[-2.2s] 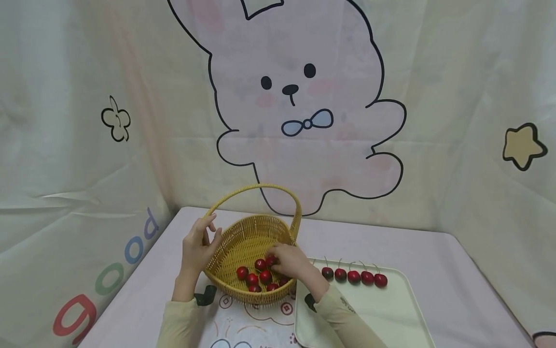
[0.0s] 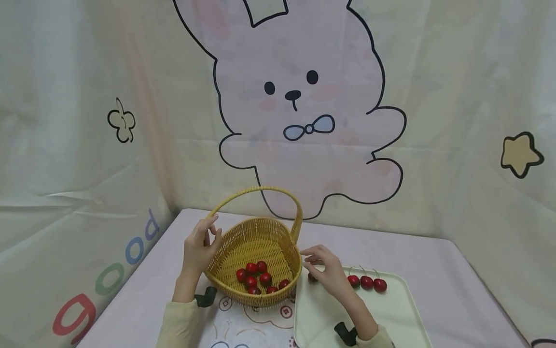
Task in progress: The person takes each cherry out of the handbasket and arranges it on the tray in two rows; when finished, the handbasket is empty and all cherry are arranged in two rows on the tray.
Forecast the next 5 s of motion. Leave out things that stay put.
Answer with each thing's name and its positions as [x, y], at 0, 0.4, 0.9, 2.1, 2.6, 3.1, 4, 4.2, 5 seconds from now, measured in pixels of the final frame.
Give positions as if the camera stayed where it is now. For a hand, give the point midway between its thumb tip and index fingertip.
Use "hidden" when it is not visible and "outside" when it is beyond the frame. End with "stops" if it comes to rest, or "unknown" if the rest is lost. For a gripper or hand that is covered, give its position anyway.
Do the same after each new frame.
red cherry: [261, 267] [261, 267] [261, 267] [264, 268] [264, 262] [269, 262] [295, 258] [306, 257] [336, 255]
right hand: [307, 261] [288, 262] [269, 263] [265, 270] [265, 266] [271, 266] [296, 261] [308, 261] [340, 258]

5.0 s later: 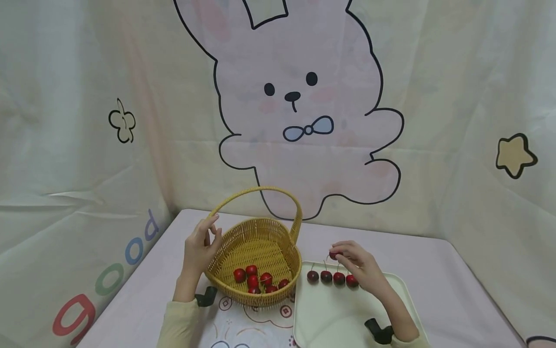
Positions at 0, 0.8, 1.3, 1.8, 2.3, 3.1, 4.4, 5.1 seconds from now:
red cherry: [335, 254] [361, 262] [385, 272] [394, 282] stops
right hand: [339, 257] [364, 265] [387, 274] [396, 286] [395, 289] [380, 275] [306, 269] [263, 276]

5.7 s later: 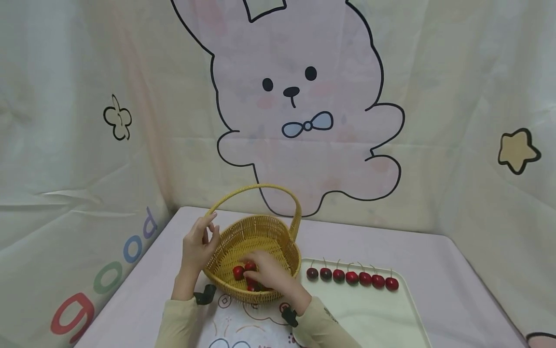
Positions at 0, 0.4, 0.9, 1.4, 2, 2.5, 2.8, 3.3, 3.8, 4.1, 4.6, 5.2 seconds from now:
red cherry: [239, 273] [239, 273] [239, 272] [239, 272] [241, 266] [249, 266] [258, 264] [274, 262] [291, 266] [302, 268] [311, 279] [314, 293]
right hand: [244, 269] [241, 270] [239, 274] [238, 273] [240, 268] [248, 269] [256, 267] [271, 266] [291, 271] [304, 273] [312, 283] [317, 298]

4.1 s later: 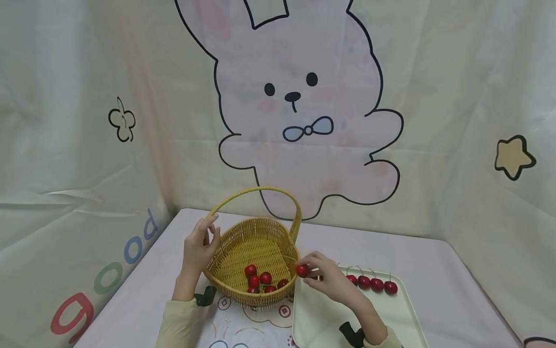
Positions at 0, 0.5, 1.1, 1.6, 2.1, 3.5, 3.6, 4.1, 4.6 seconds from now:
red cherry: [302, 270] [311, 280] [314, 294] [314, 299] [314, 302] stops
right hand: [304, 275] [312, 285] [316, 300] [314, 304] [312, 308] [276, 269] [271, 271] [258, 270] [253, 271]

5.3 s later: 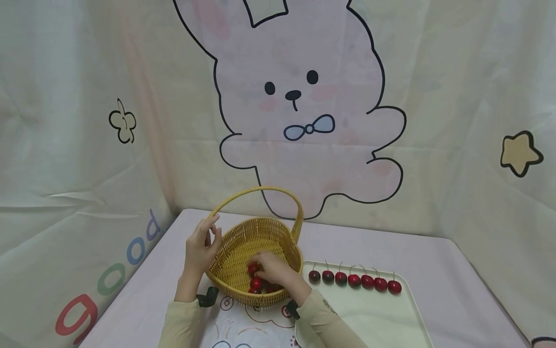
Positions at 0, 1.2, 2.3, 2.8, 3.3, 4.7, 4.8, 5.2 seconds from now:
red cherry: [254, 269] [261, 261] [287, 270] [310, 277] [325, 288] [331, 305] stops
right hand: [254, 272] [260, 264] [288, 273] [311, 280] [326, 293] [333, 308] [333, 307] [324, 293]

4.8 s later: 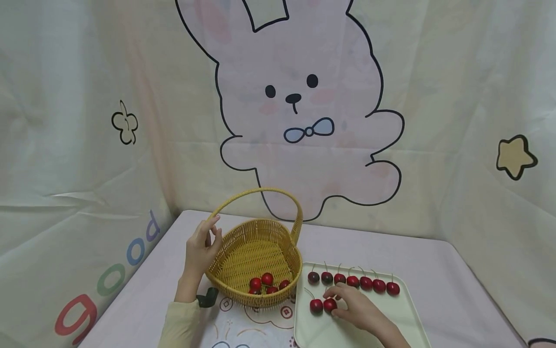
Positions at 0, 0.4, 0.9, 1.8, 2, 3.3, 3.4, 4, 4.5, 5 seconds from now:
red cherry: [255, 283] [255, 283] [255, 283] [255, 283] [255, 283] [253, 280] [252, 280] [253, 273] [260, 271] [273, 270]
right hand: [332, 308] [323, 294] [299, 281] [265, 280] [261, 279] [251, 283] [250, 282] [251, 276] [259, 274] [272, 273]

